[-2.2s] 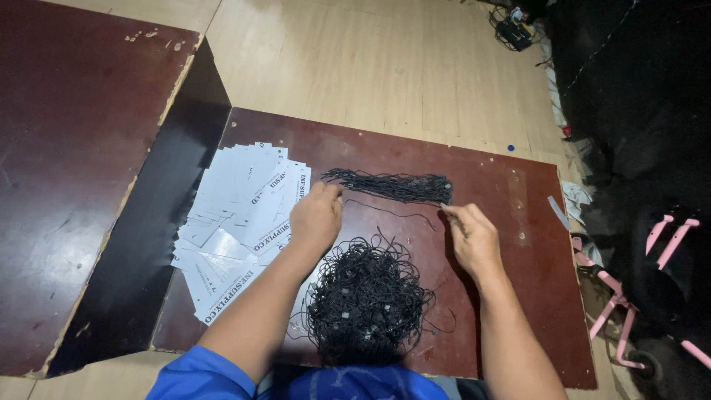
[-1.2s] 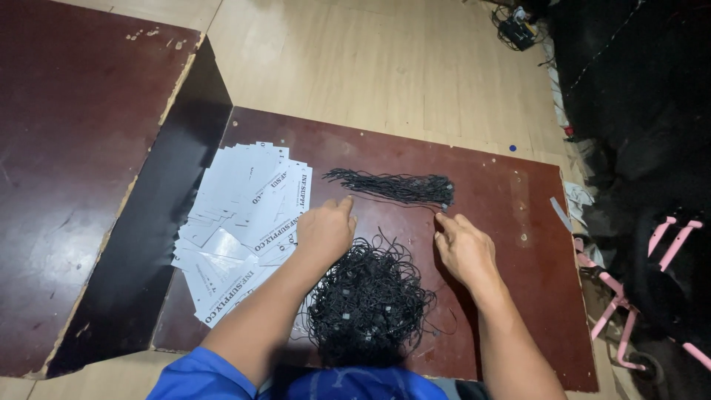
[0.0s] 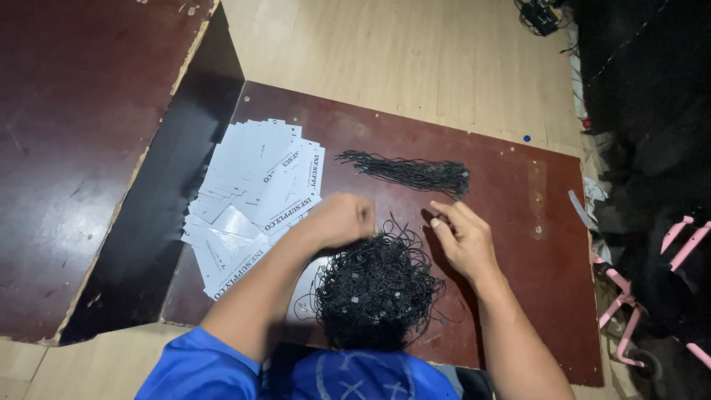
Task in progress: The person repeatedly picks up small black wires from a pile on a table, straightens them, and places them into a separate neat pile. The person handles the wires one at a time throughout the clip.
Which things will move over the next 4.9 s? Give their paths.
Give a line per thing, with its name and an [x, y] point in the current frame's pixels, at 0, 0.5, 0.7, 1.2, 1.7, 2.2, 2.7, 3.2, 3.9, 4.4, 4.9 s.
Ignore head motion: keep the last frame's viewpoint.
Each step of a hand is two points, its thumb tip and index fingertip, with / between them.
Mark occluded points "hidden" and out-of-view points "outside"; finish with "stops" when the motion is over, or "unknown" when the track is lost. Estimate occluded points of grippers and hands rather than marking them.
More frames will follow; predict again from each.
thin black wire: hidden hidden hidden [406, 240] [425, 234] [409, 211] [409, 203] [407, 205] [408, 190] stops
left hand: [372, 231]/[369, 227] [354, 271]/[356, 263] [367, 262]/[366, 267] [405, 235]/[411, 230] [408, 254]/[409, 257] [360, 208]/[359, 208] [354, 196]/[353, 194] [359, 207]/[360, 199] [361, 199]/[360, 180] [361, 198]/[361, 172] [363, 194]/[361, 177]
right hand: [436, 221]/[432, 207] [429, 220]/[421, 209] [433, 219]/[426, 211] [405, 248]/[409, 236] [447, 216]/[442, 218] [460, 214]/[461, 209] [470, 213]/[467, 208] [459, 226]/[457, 220] [457, 225]/[454, 210] [455, 225]/[454, 206] [449, 222]/[445, 208]

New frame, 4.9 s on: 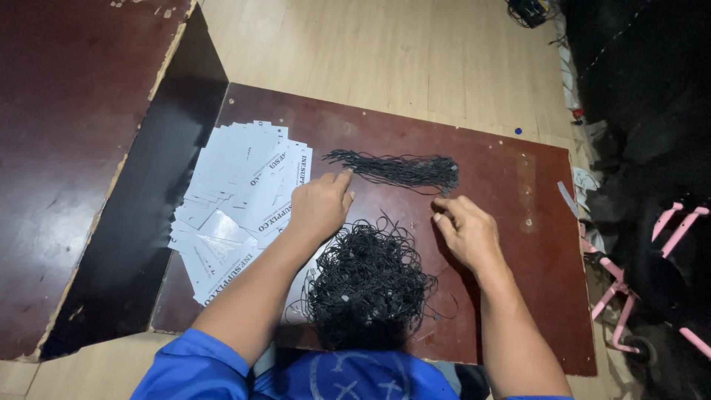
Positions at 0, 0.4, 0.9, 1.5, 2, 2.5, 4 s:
thin black wire: hidden hidden hidden [393, 236] [402, 228] [414, 203] [392, 194]
left hand: [351, 192]/[348, 176] [336, 299]/[343, 273] [359, 240]/[357, 236] [388, 240]/[392, 253] [386, 226]/[382, 186] [362, 207]/[370, 210] [336, 194]/[342, 190]
right hand: [439, 218]/[435, 203] [427, 216]/[421, 205] [421, 216]/[415, 206] [389, 243]/[393, 235] [418, 224]/[421, 228] [470, 199]/[466, 195] [441, 219]/[437, 211]

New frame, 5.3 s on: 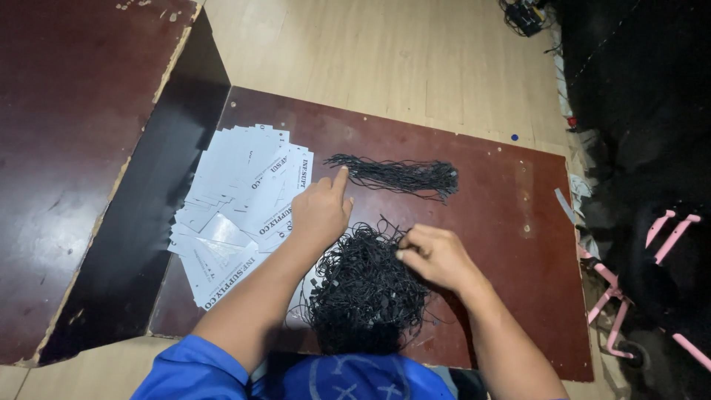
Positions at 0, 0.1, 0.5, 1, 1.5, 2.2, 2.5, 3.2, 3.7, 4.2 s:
thin black wire: hidden hidden [404, 241] [421, 240] [415, 235] [390, 213] [391, 205] [395, 203] [395, 204] [396, 193]
left hand: [349, 198]/[345, 170] [349, 198]/[345, 171] [401, 258]/[407, 218] [389, 275]/[389, 274] [362, 246]/[358, 253] [346, 189]/[352, 199] [351, 196]/[341, 199] [341, 201]/[341, 196] [347, 217]/[343, 198] [348, 206]/[346, 186]
right hand: [402, 253]/[403, 249] [400, 254]/[407, 250] [410, 243]/[405, 240] [461, 217]/[457, 210] [479, 226]/[476, 228] [438, 237]/[426, 238] [438, 217]/[432, 209] [459, 222]/[448, 214] [452, 229]/[448, 227] [451, 226]/[446, 212]

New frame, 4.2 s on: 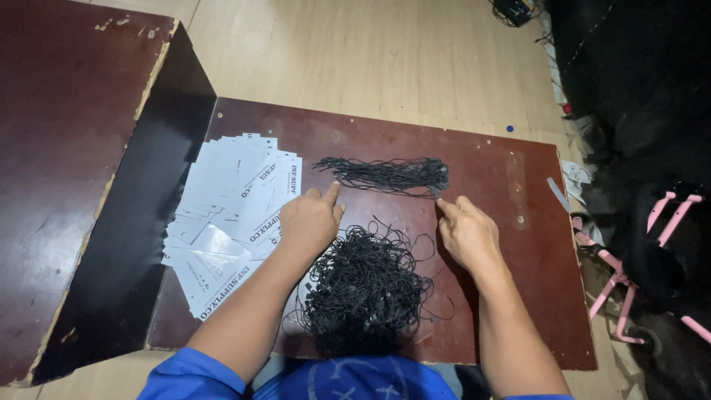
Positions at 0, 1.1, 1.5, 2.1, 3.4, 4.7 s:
thin black wire: hidden hidden hidden [391, 236] [390, 233] [402, 223]
left hand: [339, 208]/[336, 188] [371, 255]/[371, 241] [370, 257]/[369, 242] [368, 258]/[367, 244] [386, 267]/[397, 252] [390, 250]/[395, 214]
right hand: [444, 221]/[439, 207] [397, 257]/[400, 252] [399, 256]/[404, 256] [407, 248]/[403, 242] [401, 237]/[400, 234] [414, 213]/[411, 207]

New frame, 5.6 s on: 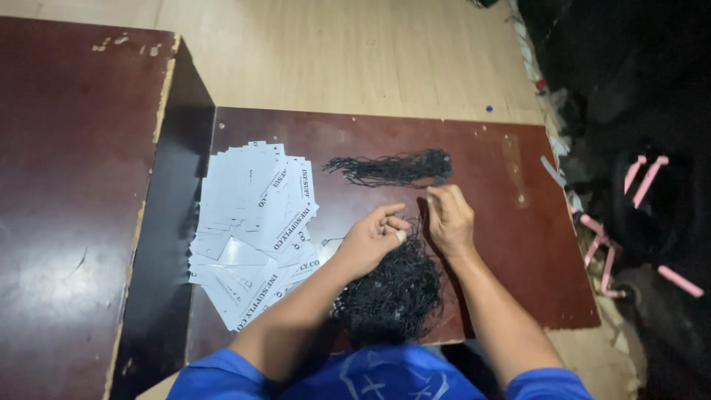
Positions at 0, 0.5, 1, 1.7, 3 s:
left hand: [403, 237]/[403, 208] [402, 233]/[404, 204] [399, 229]/[400, 199] [390, 220]/[386, 190] [395, 224]/[394, 196]
right hand: [429, 195]/[427, 192] [433, 196]/[430, 192] [432, 195]/[430, 192] [437, 196]/[434, 192] [453, 193]/[449, 187]

